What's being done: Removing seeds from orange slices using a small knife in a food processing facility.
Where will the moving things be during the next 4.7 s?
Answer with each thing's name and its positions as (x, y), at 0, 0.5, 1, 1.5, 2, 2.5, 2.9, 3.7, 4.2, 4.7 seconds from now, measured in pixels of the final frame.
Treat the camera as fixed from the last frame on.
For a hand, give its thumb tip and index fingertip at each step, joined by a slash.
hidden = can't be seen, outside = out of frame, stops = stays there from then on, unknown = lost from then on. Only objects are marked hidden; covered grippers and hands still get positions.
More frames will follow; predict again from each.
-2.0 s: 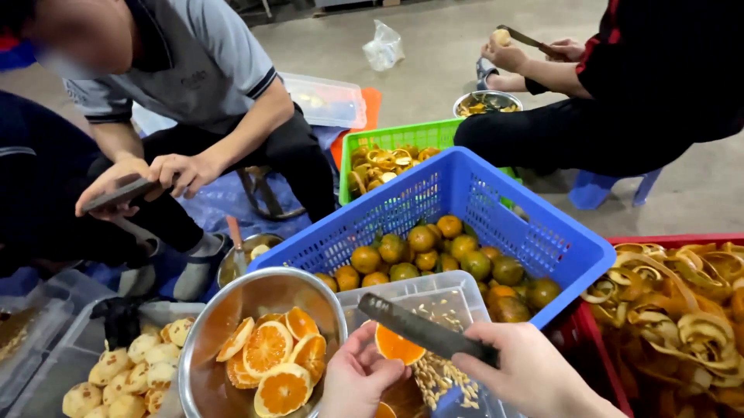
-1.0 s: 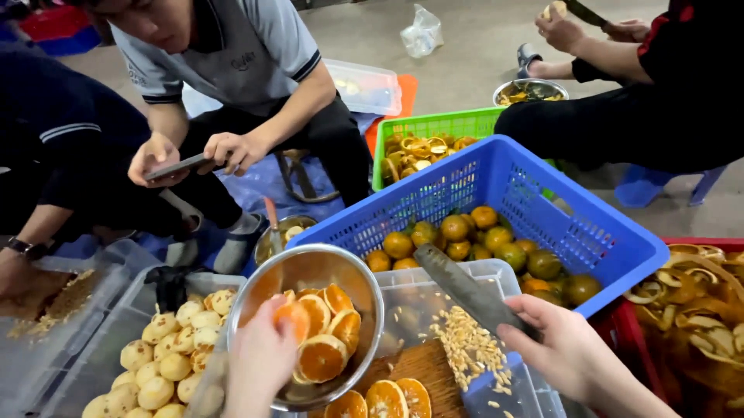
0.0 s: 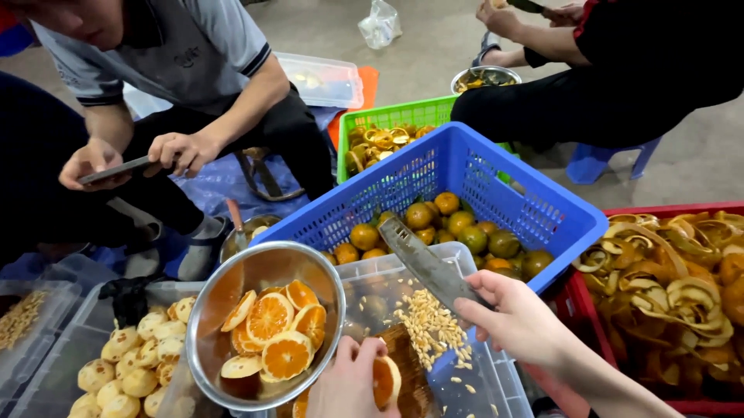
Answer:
knife with dark blade and reddish handle: (448, 284) (457, 292) (468, 278) (463, 290) (465, 300) (476, 286) (478, 286) (478, 293) (480, 291) (488, 284)
round peeled orange slice: (385, 381) (400, 314) (397, 305) (398, 305) (398, 300) (398, 295) stops
left hand: (393, 409)/(381, 361) (390, 314)/(395, 286) (396, 302)/(388, 288) (397, 300)/(389, 286) (392, 300)/(389, 283) (392, 297)/(384, 283) (390, 297)/(384, 287) (394, 295)/(384, 293) (399, 297)/(390, 294) (394, 292)/(394, 283)
right hand: (458, 306)/(453, 301) (461, 310)/(447, 301) (461, 285)/(451, 284) (451, 295)/(446, 274) (453, 301)/(442, 288) (462, 289)/(458, 268) (462, 294)/(458, 272) (464, 299)/(455, 282) (462, 298)/(461, 280) (469, 297)/(465, 272)

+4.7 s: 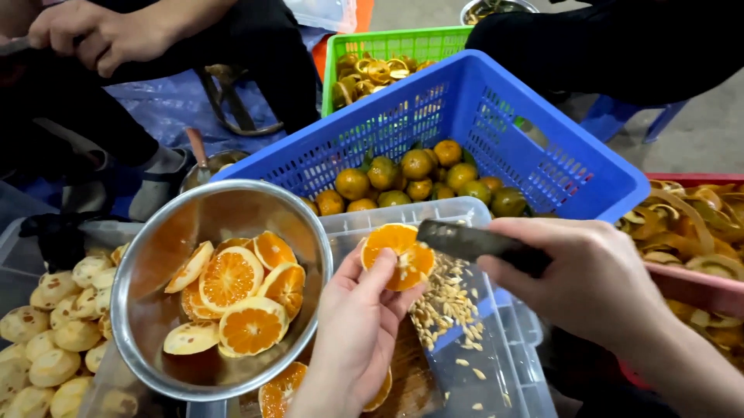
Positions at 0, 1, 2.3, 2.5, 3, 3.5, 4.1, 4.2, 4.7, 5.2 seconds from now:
knife with dark blade and reddish handle: (511, 252) (498, 261) (507, 254) (504, 257) (509, 254) (505, 255) (503, 257) (503, 257) (512, 251) (508, 255)
left hand: (388, 254)/(388, 243) (401, 262)/(394, 245) (405, 260)/(396, 241) (405, 263)/(397, 243) (404, 259)/(396, 238) (404, 265)/(397, 243) (404, 264)/(390, 244) (404, 265)/(390, 244) (403, 264)/(388, 242) (401, 260)/(388, 234)

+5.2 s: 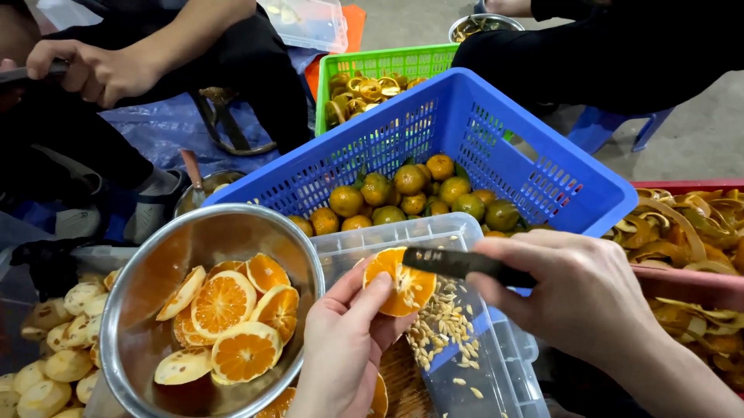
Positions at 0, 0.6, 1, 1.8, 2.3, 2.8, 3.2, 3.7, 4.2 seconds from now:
knife with dark blade and reddish handle: (498, 269) (499, 272) (497, 271) (486, 271) (475, 277) (482, 280) (478, 274) (479, 278) (479, 283)
round peeled orange slice: (399, 281) (393, 276) (380, 276) (383, 284) (379, 281) (377, 280) (382, 282) (380, 285) (379, 292)
left hand: (391, 277)/(378, 251) (388, 281)/(378, 252) (387, 285)/(370, 261) (390, 279)/(363, 277) (387, 279)/(364, 279) (383, 277)/(356, 277) (389, 276)/(362, 278) stops
right hand: (483, 274)/(479, 249) (482, 277)/(481, 248) (478, 278)/(476, 249) (469, 274)/(469, 257) (462, 277)/(469, 278) (463, 278)/(463, 267) (465, 281)/(466, 260) (465, 282)/(461, 260) (461, 286)/(458, 268)

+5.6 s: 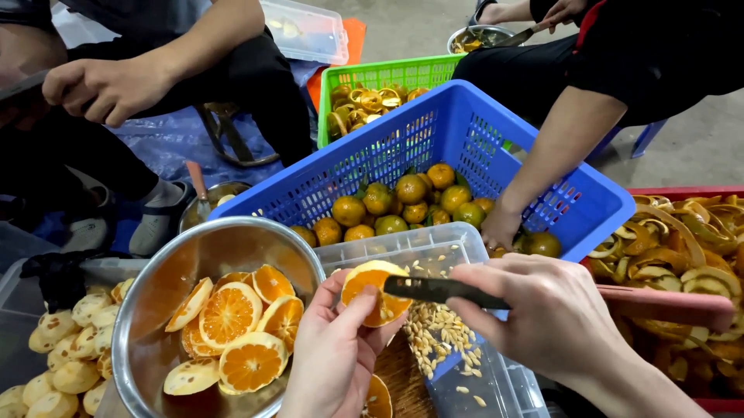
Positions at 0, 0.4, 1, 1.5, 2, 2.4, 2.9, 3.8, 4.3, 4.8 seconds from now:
knife with dark blade and reddish handle: (479, 295) (489, 280) (490, 277) (483, 285) (485, 279) (480, 289) (477, 286) (484, 304) (496, 283) (501, 284)
round peeled orange slice: (377, 293) (381, 285) (384, 287) (382, 293) (385, 291) (385, 293) (392, 293) (385, 281) (386, 280) (381, 281)
left hand: (371, 287)/(356, 276) (368, 282)/(359, 277) (386, 289)/(377, 266) (384, 290)/(373, 272) (389, 290)/(379, 270) (390, 291)/(377, 271) (381, 291)/(381, 268) (363, 278)/(372, 265) (382, 288)/(366, 263) (381, 296)/(371, 266)
right hand: (457, 300)/(453, 279) (471, 290)/(470, 257) (470, 285)/(470, 255) (465, 293)/(461, 267) (469, 284)/(469, 259) (466, 295)/(460, 273) (471, 295)/(466, 272) (465, 310)/(456, 292) (475, 295)/(471, 264) (475, 296)/(474, 263)

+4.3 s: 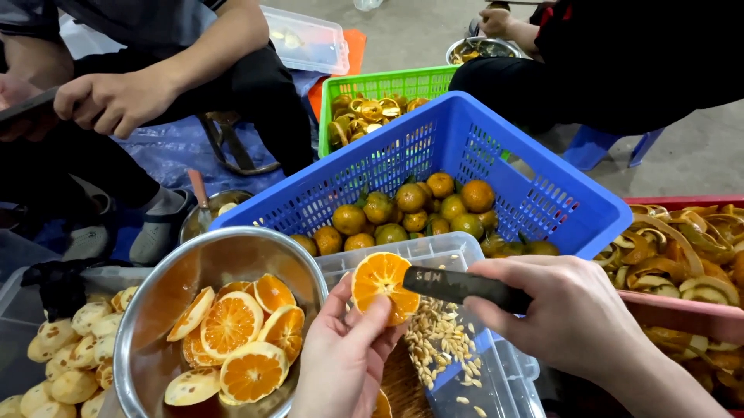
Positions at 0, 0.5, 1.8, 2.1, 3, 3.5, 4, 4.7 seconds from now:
knife with dark blade and reddish handle: (494, 291) (499, 292) (531, 317) (500, 296) (512, 298) (506, 298) (495, 296) (497, 291)
round peeled orange slice: (386, 288) (380, 289) (389, 290) (398, 290) (433, 277) (425, 282) (413, 288) (425, 301)
left hand: (381, 297)/(366, 272) (380, 304)/(371, 274) (376, 312)/(363, 278) (387, 311)/(378, 274) (416, 387)/(431, 338) (408, 330)/(401, 301) (421, 328)/(420, 287) (414, 316)/(417, 322)
right hand: (474, 303)/(470, 272) (473, 304)/(472, 271) (515, 312)/(492, 316) (497, 303)/(493, 300) (485, 302)/(469, 276) (482, 303)/(466, 276) (469, 306)/(458, 280) (474, 300)/(459, 272)

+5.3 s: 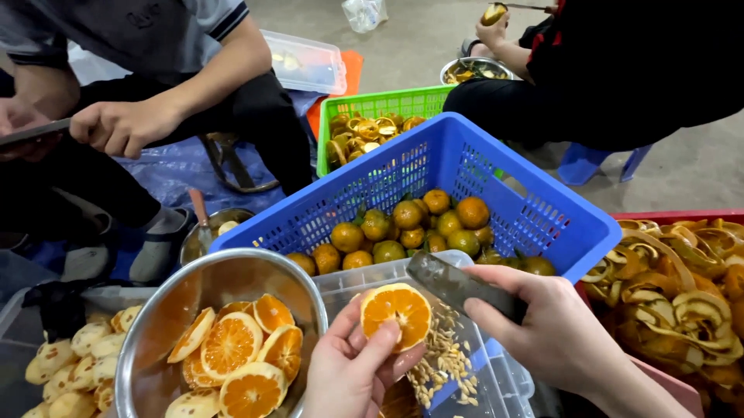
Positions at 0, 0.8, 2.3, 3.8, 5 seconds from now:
knife with dark blade and reddish handle: (488, 297) (473, 312) (472, 319) (484, 321) (482, 343)
round peeled orange slice: (396, 317) (385, 309) (380, 317) (386, 318) (392, 313)
left hand: (392, 325)/(378, 302) (379, 310)/(366, 287) (382, 317)/(363, 297) (375, 315)/(372, 295) (382, 314)/(375, 295)
right hand: (471, 311)/(465, 278) (457, 324)/(458, 294) (454, 321)/(455, 300) (461, 322)/(456, 304) (459, 345)/(457, 338)

